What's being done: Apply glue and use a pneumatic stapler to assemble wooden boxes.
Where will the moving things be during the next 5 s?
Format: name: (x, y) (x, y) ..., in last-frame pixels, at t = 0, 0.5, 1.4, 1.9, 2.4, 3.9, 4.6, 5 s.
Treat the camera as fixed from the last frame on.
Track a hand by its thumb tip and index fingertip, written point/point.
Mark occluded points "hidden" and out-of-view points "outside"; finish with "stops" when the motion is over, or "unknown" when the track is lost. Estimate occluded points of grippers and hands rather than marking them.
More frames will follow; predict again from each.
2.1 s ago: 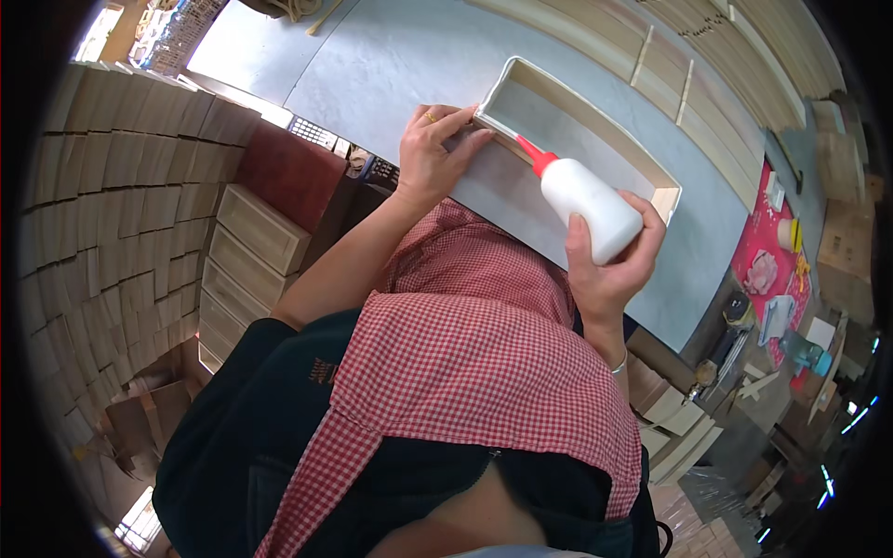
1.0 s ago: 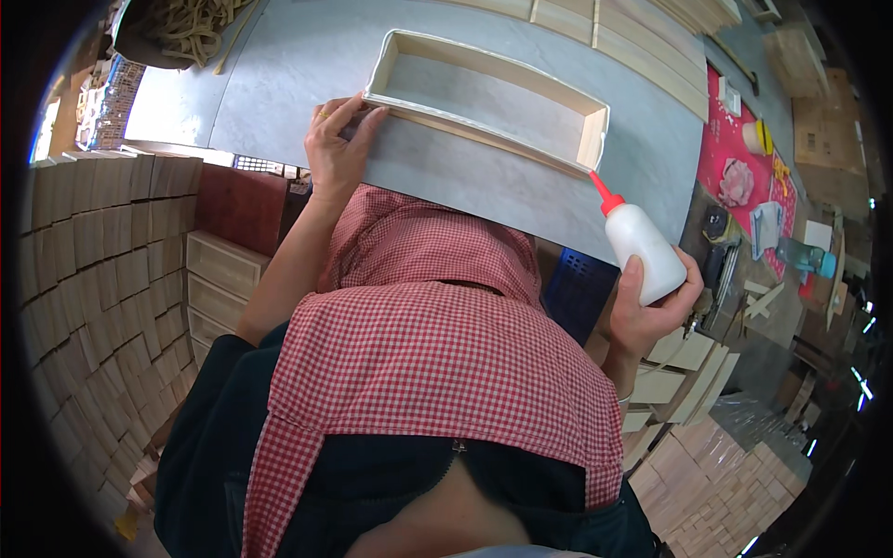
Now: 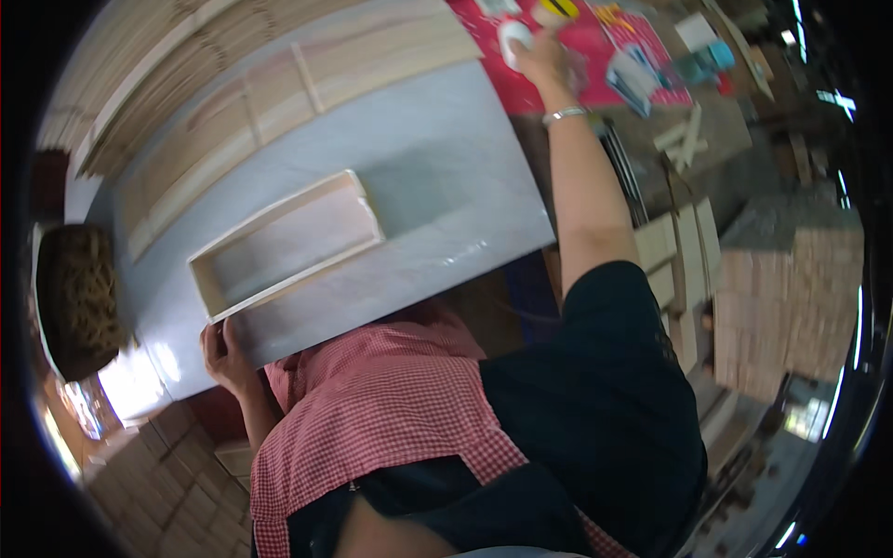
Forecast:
rectangular wooden box frame: (286, 246) (275, 237) (299, 223) (283, 269) (277, 271) (293, 260) (297, 251) (295, 251)
flat wooden base panel: hidden (656, 240) (726, 239) (254, 242) (258, 250) (281, 242) (288, 233) (287, 236)
left hand: (228, 325)/(220, 320) (219, 313)/(215, 309) (238, 307)/(229, 301) (238, 314)/(221, 301) (234, 308)/(222, 301) (227, 315)/(219, 312) (233, 322)/(218, 315) (359, 239)/(320, 204)
right hand: (515, 43)/(534, 42) (651, 231)/(651, 255) (697, 231)/(709, 235) (342, 248)/(272, 201) (331, 243)/(270, 209) (409, 227)/(409, 227) (413, 211)/(410, 208) (410, 218)/(410, 217)

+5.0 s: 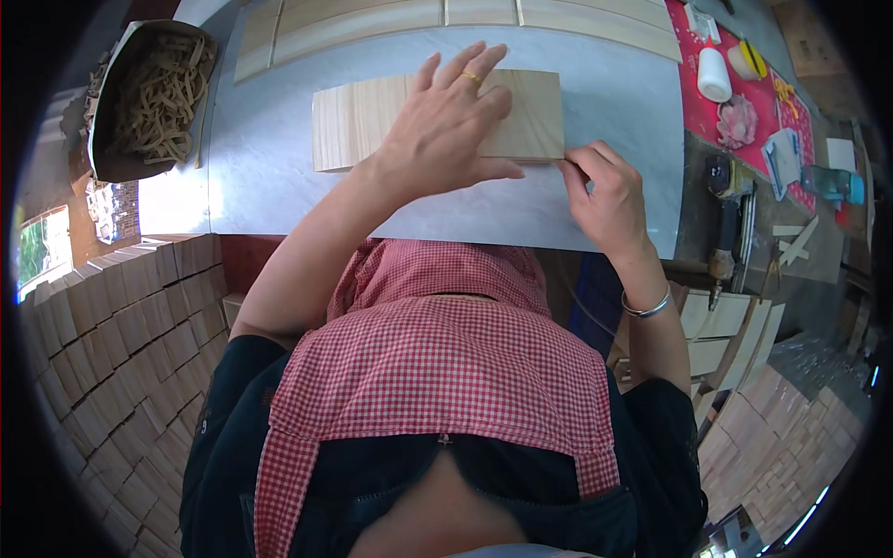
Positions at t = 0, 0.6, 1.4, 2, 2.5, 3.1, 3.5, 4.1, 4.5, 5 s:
rectangular wooden box frame: (437, 137) (439, 138) (440, 137) (445, 130) (459, 147) (473, 142) (478, 142) (439, 134) (441, 127) (438, 117)
flat wooden base panel: (437, 119) (439, 119) (436, 118) (444, 114) (450, 121) (466, 117) (470, 118) (441, 118) (441, 114) (437, 104)
yellow pneumatic stapler: (726, 202) (726, 202) (757, 205) (647, 199) (647, 196) (587, 183) (588, 182) (472, 191) (445, 187) (434, 179)
left hand: (514, 160)/(495, 105) (525, 153)/(503, 116) (537, 145)/(525, 91) (546, 142)/(532, 91) (449, 147)/(441, 84) (421, 145)/(421, 97) (420, 140)/(419, 98) (395, 176)/(383, 124) (401, 175)/(386, 123) (404, 171)/(390, 117)
right hand: (570, 167)/(572, 167) (577, 171)/(577, 171) (745, 223)/(754, 228) (637, 222)/(651, 229) (637, 223)/(652, 222) (579, 213)/(606, 210) (578, 216)/(603, 218) (494, 230)/(510, 191) (466, 237)/(480, 196) (464, 231)/(477, 195)

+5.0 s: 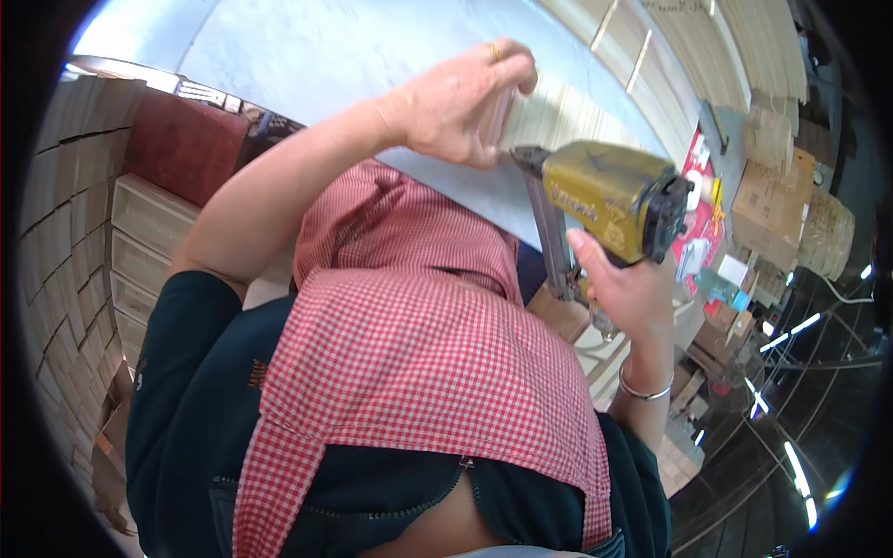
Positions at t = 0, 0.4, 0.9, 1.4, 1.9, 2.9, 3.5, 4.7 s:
rectangular wooden box frame: (565, 128) (396, 87) (454, 76) (465, 87) (449, 75) hidden (469, 99) (473, 99)
flat wooden base panel: (575, 120) (397, 84) (474, 63) (479, 72) (463, 63) hidden (481, 88) (487, 86)
yellow pneumatic stapler: (603, 206) (596, 229) (585, 248) (573, 249) (561, 244) (611, 228) (628, 200) (597, 218)
left hand: (485, 140)/(523, 93) (366, 223)/(316, 145) outside outside outside unknown
right hand: (575, 246)/(590, 222) (566, 266)/(582, 234) (565, 275)/(582, 250) (542, 273)/(570, 237) (525, 270)/(564, 229) (579, 260)/(597, 232) (604, 228)/(615, 204) (575, 253)/(587, 227)

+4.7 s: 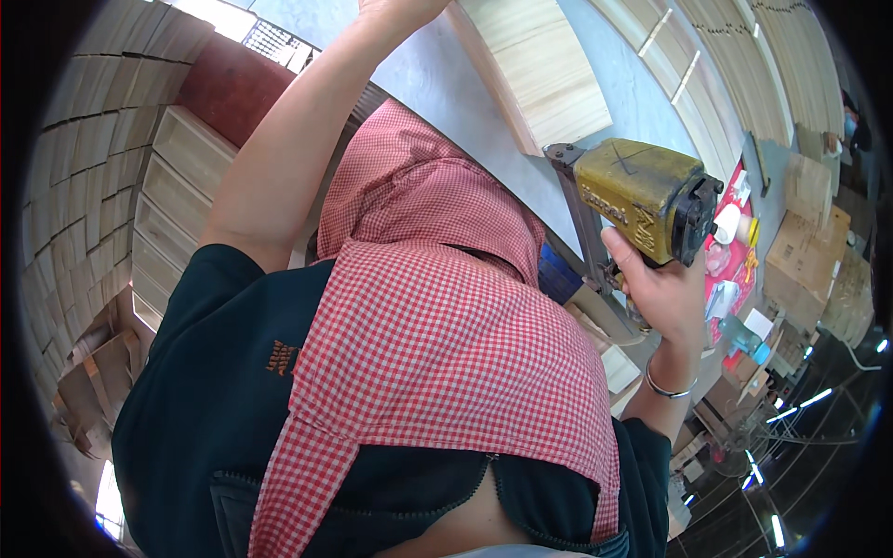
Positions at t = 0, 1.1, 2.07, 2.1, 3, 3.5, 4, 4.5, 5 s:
rectangular wooden box frame: (523, 77) (532, 75) (582, 103) (581, 103) (569, 95) (562, 88) (564, 82) (555, 81) (555, 83)
flat wooden base panel: (539, 67) (547, 67) (587, 99) (586, 99) (579, 90) (576, 80) (574, 75) (562, 64) (561, 74)
yellow pneumatic stapler: (635, 202) (679, 245) (686, 221) (685, 220) (659, 205) (613, 168) (618, 162) (605, 95) (648, 102)
left hand: outside (500, 18)/outside (579, 112)/(596, 59) (579, 112)/(595, 59) (479, 107)/(526, 29) (491, 111)/(534, 39) (496, 118)/(510, 7) (498, 125)/(500, 0) (499, 121)/(499, 2)
right hand: (609, 234)/(623, 213) (645, 260)/(667, 241) (665, 234)/(670, 233) (664, 232)/(668, 232) (627, 228)/(644, 208) (573, 199)/(594, 174) (577, 196)/(600, 167) (571, 133)/(591, 109) (612, 138)/(640, 114)

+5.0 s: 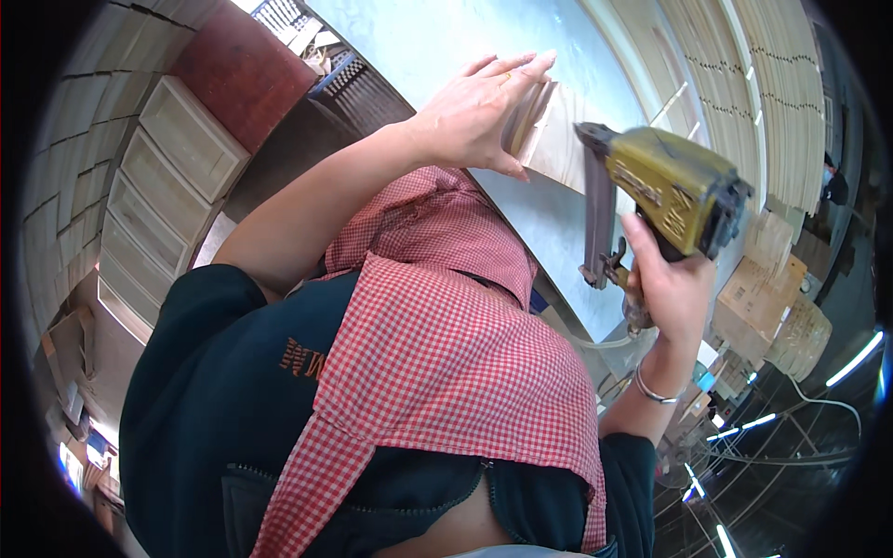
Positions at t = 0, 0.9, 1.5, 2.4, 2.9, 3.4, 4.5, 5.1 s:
rectangular wooden box frame: (579, 146) (421, 4) (218, 87) (215, 89) hidden hidden hidden hidden
flat wooden base panel: (586, 139) (429, 0) (217, 88) (214, 90) hidden hidden hidden hidden
yellow pneumatic stapler: (663, 195) (670, 319) (680, 302) (670, 291) (689, 273) (672, 248) (634, 298) (620, 311)
pink rag: (678, 298) (678, 298) (678, 298) (678, 298) (678, 298) (678, 298) (695, 304) (674, 319)
left hand: (517, 166)/(552, 60) (389, 33)/(349, 9) (228, 109)/(215, 109) (254, 131)/(250, 131) (634, 291)/(634, 254) (645, 244)/(637, 231) (615, 291)/(618, 281) (599, 304)/(606, 302)
right hand: (629, 221)/(652, 200) (663, 301)/(658, 303) (667, 287)/(664, 292) (644, 290)/(659, 287) (612, 271)/(653, 252) (656, 275)/(677, 270) (709, 307)/(716, 296) (685, 326)/(694, 316)

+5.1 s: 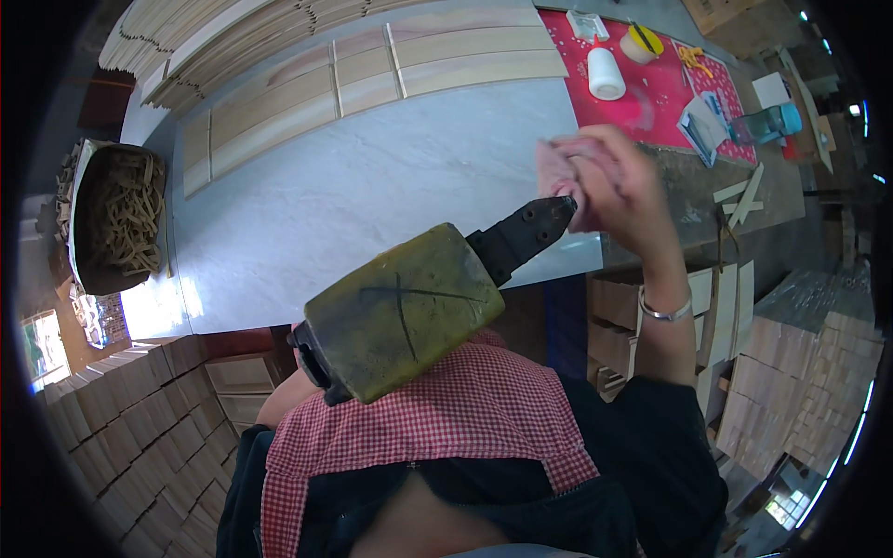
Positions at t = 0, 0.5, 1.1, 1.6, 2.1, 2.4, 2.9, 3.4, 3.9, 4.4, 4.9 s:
yellow pneumatic stapler: (405, 310) (434, 333) (445, 335) (425, 323) (465, 153) (597, 161) (633, 160) (637, 167) (642, 174) stops
pink rag: (575, 174) (586, 233) (609, 234) (658, 124) (644, 104) stops
grooved foldable wooden strip: (339, 106) (339, 106) (339, 106) (339, 106) (339, 106) (339, 106) (331, 144) (337, 198) (335, 142) (311, 193) (311, 211)
left hand: (407, 313)/(416, 302) (447, 309)/(446, 309) (453, 310)/(450, 310) (438, 317)/(445, 302) (499, 153)/(510, 155) (538, 202)/(519, 153) (326, 186)/(288, 150) (255, 299)/(228, 261) (232, 264)/(231, 269) (255, 222)/(247, 208) (266, 229)/(256, 214)
right hand: (576, 172)/(574, 142) (596, 250)/(570, 222) (621, 256)/(601, 220) (659, 121)/(660, 111) (494, 261)/(505, 196) (603, 228)/(623, 196) (633, 173)/(652, 148) (528, 100)/(502, 85) (482, 149)/(482, 135) (365, 233)/(358, 218) (335, 239)/(333, 230)

